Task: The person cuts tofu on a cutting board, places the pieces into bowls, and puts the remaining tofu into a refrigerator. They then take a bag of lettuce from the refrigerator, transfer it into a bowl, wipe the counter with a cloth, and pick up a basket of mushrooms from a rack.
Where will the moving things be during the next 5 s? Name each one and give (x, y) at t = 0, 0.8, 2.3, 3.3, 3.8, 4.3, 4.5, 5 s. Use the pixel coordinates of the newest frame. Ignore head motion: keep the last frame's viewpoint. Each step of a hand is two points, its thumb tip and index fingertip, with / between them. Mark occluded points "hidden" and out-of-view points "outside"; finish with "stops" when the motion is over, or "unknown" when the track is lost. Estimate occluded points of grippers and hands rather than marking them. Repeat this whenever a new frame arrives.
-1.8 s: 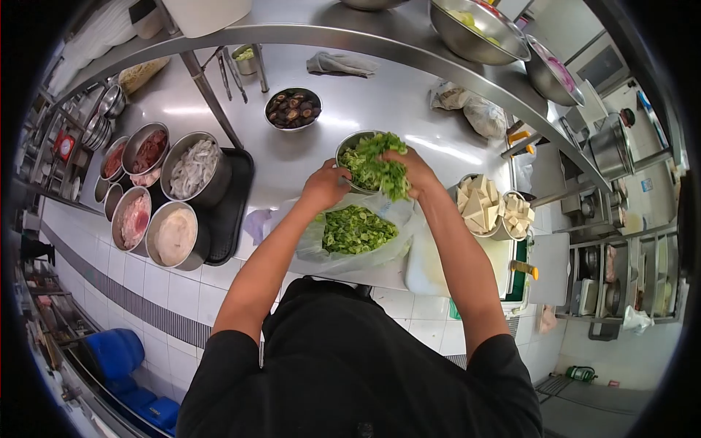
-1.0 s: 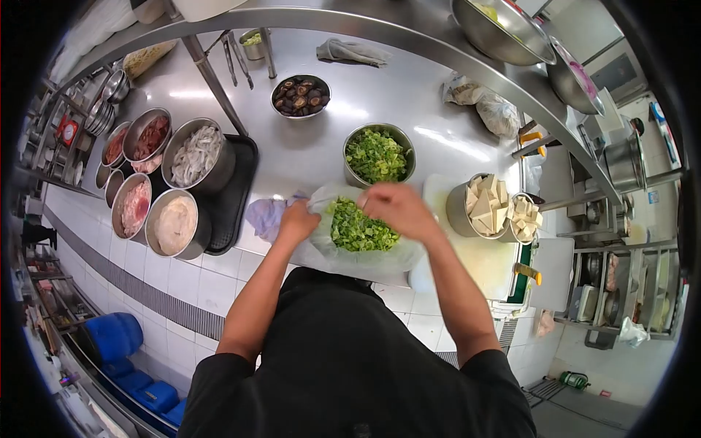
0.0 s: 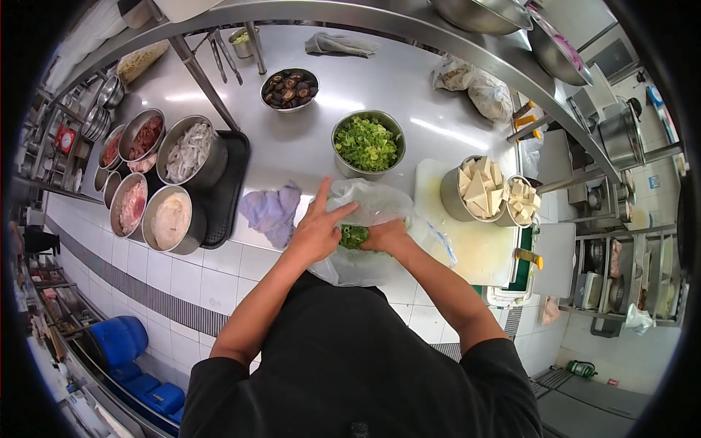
clear plastic bag: (367, 224) (376, 222) (375, 222) (362, 216) (355, 218) (355, 215) (355, 215) (365, 216)
chopped green lettuce: (354, 235) (371, 224) (371, 217) (365, 219) (353, 224) (355, 222) (356, 219) (367, 223)
left hand: (331, 231)/(352, 200) (340, 202)/(348, 169) (352, 212)/(335, 162) (318, 196)/(325, 180) (314, 199)/(306, 178) (319, 193)/(323, 180) (312, 201)/(311, 184) (334, 209)/(334, 188)
right hand: (363, 243)/(362, 210) (370, 226)/(365, 202) (370, 114)/(375, 115) (407, 195)/(408, 184) (398, 203)/(405, 184) (404, 208)/(394, 191) (406, 205)/(405, 188) (408, 200)/(411, 185)

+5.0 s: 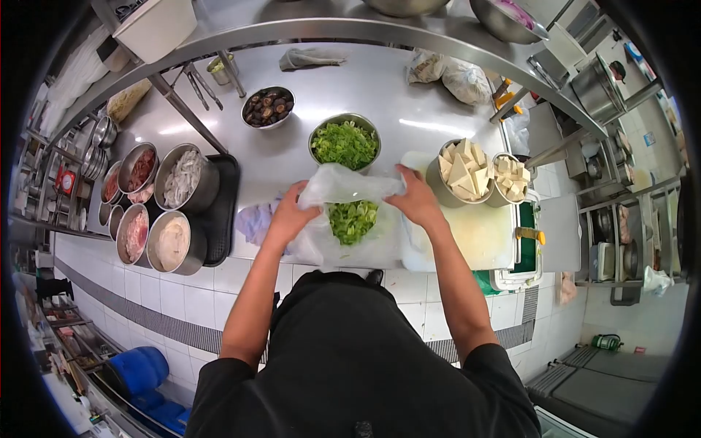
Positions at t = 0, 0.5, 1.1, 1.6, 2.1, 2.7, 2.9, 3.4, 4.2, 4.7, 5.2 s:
chopped green lettuce: (352, 220) (340, 224) (348, 226) (351, 215) (335, 144) (343, 144) stops
left hand: (318, 211)/(316, 192) (314, 222)/(331, 196) (328, 217)/(345, 188) (321, 216)/(332, 189) (317, 225)/(324, 197) (315, 211)/(307, 198) (320, 207)/(309, 188) (326, 202)/(326, 186) (319, 201)/(318, 184) (325, 198)/(323, 185) (332, 208)/(331, 191)
right hand: (388, 192)/(390, 178) (336, 233)/(339, 199) (351, 237)/(346, 219) (347, 202)/(342, 194) (339, 136)/(343, 123) (353, 142)/(362, 129) (364, 211)/(372, 192) (389, 196)/(387, 184) (386, 191)/(378, 182) stops

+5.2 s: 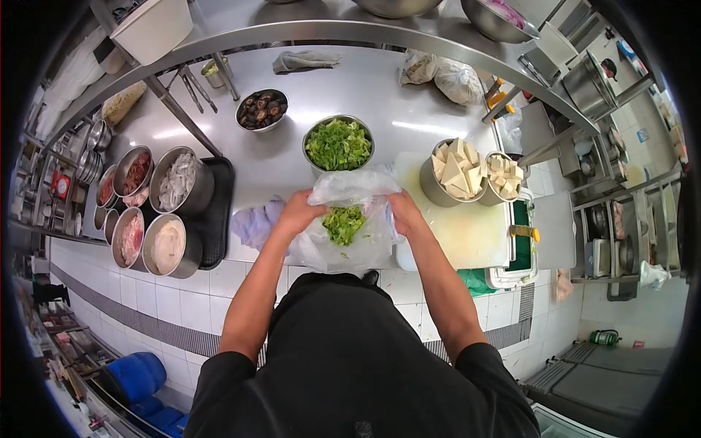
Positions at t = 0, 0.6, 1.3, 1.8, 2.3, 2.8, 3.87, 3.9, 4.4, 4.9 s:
left hand: (326, 209)/(326, 192) (320, 225)/(325, 197) (318, 219)/(334, 196) (317, 218)/(330, 192) (316, 212)/(315, 196) (317, 209)/(307, 186) (324, 203)/(326, 190) (324, 203)/(326, 190) (322, 208)/(324, 195) (322, 215)/(313, 186)
right hand: (378, 191)/(371, 186) (340, 229)/(339, 211) (339, 232)/(336, 217) (345, 206)/(344, 205) (329, 130)/(335, 119) (324, 138)/(322, 137) (384, 188)/(383, 177) (384, 186)/(383, 174) (381, 189)/(385, 179) (357, 224)/(355, 216)

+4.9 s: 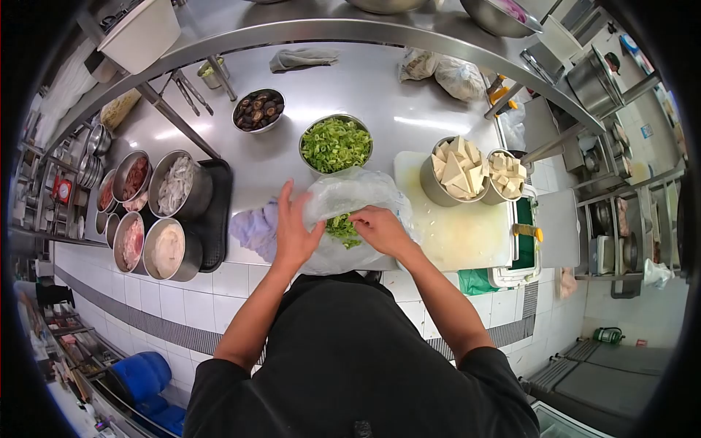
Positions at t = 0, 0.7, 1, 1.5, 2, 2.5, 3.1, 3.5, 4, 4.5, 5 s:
clear plastic bag: (356, 217) (356, 222) (354, 223) (345, 222) (346, 221) (346, 223) (345, 221) (352, 222) (354, 222) (345, 223) (343, 224)
left hand: (318, 219)/(309, 190) (319, 235)/(325, 210) (316, 234)/(320, 202) (314, 233)/(317, 198) (310, 219)/(308, 198) (305, 223)/(284, 199) (312, 220)/(295, 190) (317, 228)/(315, 212) (322, 222)/(315, 196) (324, 253)/(321, 226) (330, 258)/(325, 224)
right hand: (354, 227)/(352, 218) (332, 234)/(330, 219) (357, 229)/(361, 225) (367, 183)/(360, 188) (338, 124)/(339, 119) (359, 113)/(352, 106) (338, 223)/(341, 210) (367, 217)/(365, 208) (344, 238)/(340, 228) (342, 242)/(339, 236) (357, 255)/(356, 250)

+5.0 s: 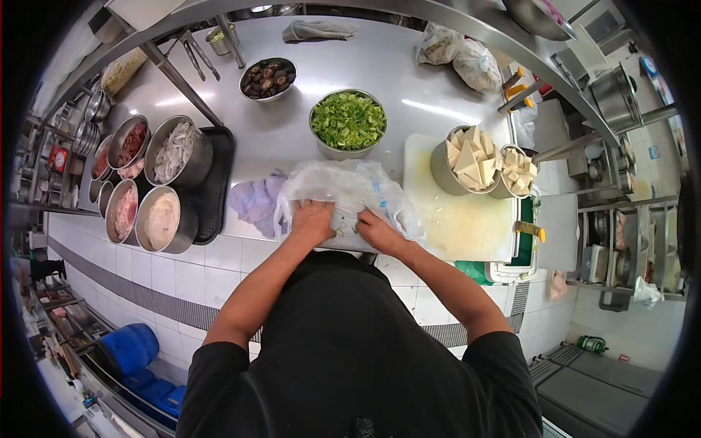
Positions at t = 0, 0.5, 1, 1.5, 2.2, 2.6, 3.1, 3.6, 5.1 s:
clear plastic bag: (346, 203) (347, 202) (348, 199) (348, 199) (536, 228) (539, 162) stops
steel bowl for lettuce: (347, 123) (347, 123) (347, 123) (347, 123) (347, 123) (345, 125) (328, 164) (256, 317) hidden
purple cloth: (255, 203) (255, 203) (255, 203) (255, 203) (255, 203) (255, 203) (255, 203) (255, 203) (261, 181)
chopped green lettuce: (347, 120) (347, 120) (347, 120) (347, 120) (347, 120) (345, 122) (329, 163) (255, 318) hidden
left hand: (332, 237)/(329, 201) (332, 236)/(329, 204) (340, 223)/(340, 195) (320, 216)/(329, 193) (324, 150)/(323, 151) (320, 144)/(317, 146) (298, 196)/(302, 196) (243, 332)/(249, 330) (286, 183)/(271, 170)
right hand: (360, 236)/(358, 230) (383, 212)/(379, 203) (356, 116)/(355, 111) (377, 115)/(375, 108) (573, 235)/(575, 227) (599, 158)/(605, 159) (515, 193)/(508, 197) (360, 269)/(358, 255) (426, 346)/(428, 344)

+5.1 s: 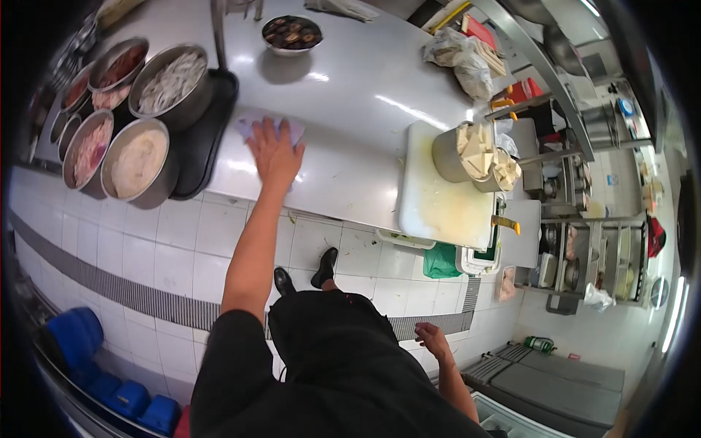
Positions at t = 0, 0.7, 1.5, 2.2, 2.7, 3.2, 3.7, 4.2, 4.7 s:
purple cloth: (271, 132) (369, 210) (266, 189) (437, 187) (516, 263) (494, 221) (376, 195) (484, 238) (494, 212)
left hand: (299, 139)/(285, 122) (375, 232)/(381, 224) (279, 201)/(265, 188) (442, 205)/(442, 190) (514, 266)/(516, 257) (492, 232)/(497, 222) (384, 202)/(384, 191) (486, 250)/(489, 240) (495, 220)/(492, 216)
right hand: (417, 328)/(416, 327) (438, 336)/(434, 335) (465, 312)/(461, 312) (467, 321)/(462, 320) (465, 333)/(459, 333) (453, 345)/(448, 345) (457, 335)/(452, 336) (465, 326)/(460, 326) (446, 355)/(442, 354)

